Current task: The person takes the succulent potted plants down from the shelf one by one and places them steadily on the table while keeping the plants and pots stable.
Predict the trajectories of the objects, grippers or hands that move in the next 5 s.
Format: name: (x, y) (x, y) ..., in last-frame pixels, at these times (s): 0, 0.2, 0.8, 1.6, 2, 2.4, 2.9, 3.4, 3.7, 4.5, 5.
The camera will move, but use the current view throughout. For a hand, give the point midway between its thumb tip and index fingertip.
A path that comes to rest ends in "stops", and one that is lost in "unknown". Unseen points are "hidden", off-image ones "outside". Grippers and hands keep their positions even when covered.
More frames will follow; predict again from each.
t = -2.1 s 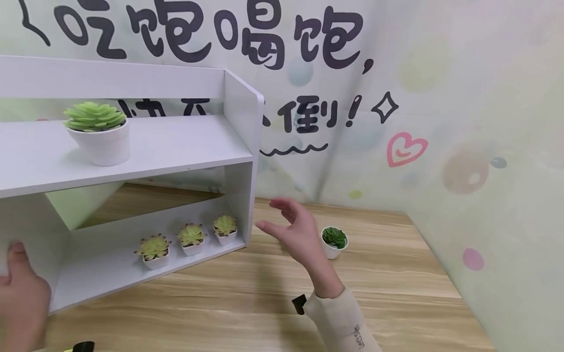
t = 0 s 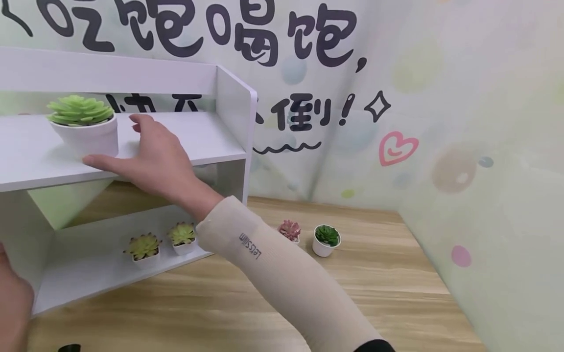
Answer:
light green succulent in round white pot: (85, 127) (85, 127) (83, 124) (101, 128) (118, 132) (133, 136) (157, 145) (207, 180) (231, 194) (258, 209) (294, 211)
right hand: (107, 138) (100, 135) (87, 140) (102, 139) (121, 142) (135, 147) (157, 152) (203, 184) (227, 199) (254, 212) (290, 215)

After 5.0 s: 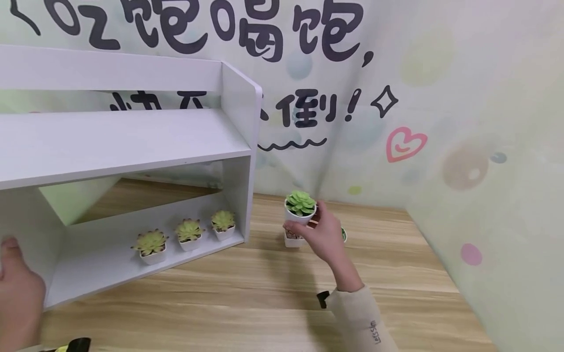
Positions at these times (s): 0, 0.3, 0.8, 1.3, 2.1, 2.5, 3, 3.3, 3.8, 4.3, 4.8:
light green succulent in round white pot: (300, 208) (319, 210) (350, 208) (364, 215) (364, 227) (361, 233) stops
left hand: outside (2, 240) outside (4, 226) (4, 227) stops
right hand: (295, 212) (315, 215) (347, 209) (361, 216) (361, 228) (360, 234) (359, 237) (358, 237) (359, 238) (361, 232) (362, 221)

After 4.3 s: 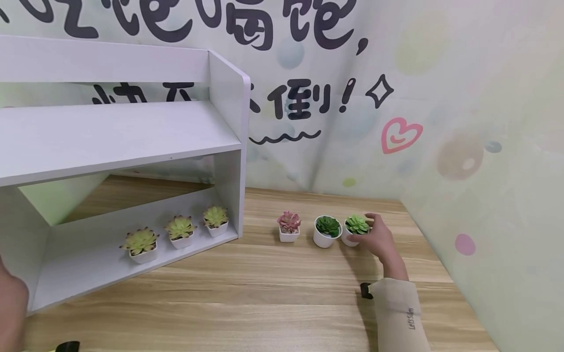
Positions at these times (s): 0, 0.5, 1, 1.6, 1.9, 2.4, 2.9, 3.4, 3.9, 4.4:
right hand: (356, 226) (357, 215) (313, 214) (264, 226) (244, 229) (224, 232) (219, 227) (215, 220) stops

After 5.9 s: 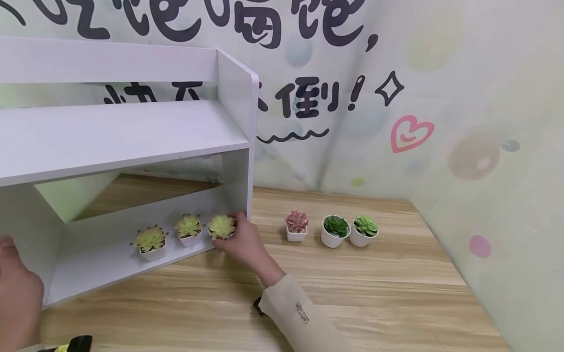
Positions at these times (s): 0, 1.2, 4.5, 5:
yellow-green succulent in square white pot: (222, 229) (267, 243) (375, 254) (375, 254)
right hand: (220, 229) (264, 244) (372, 257) (372, 256)

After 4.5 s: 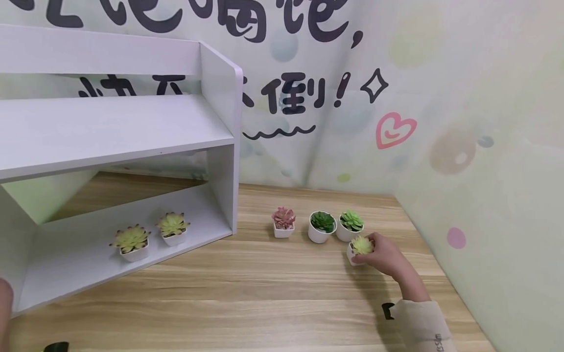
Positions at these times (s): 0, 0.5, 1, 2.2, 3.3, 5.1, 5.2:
right hand: (357, 252) (357, 251) (360, 241) (283, 246) (222, 238) (175, 226) (175, 225)

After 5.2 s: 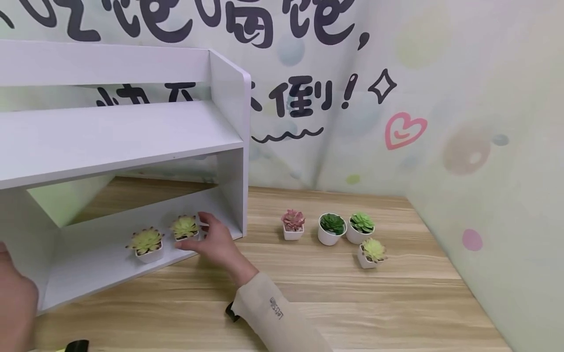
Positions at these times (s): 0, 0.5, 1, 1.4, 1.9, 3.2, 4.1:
yellow-green succulent in square white pot: (185, 230) (185, 230) (186, 230) (185, 230) (187, 230) (199, 233) (231, 242)
right hand: (187, 228) (186, 227) (184, 229) (184, 230) (185, 231) (196, 236) (228, 243)

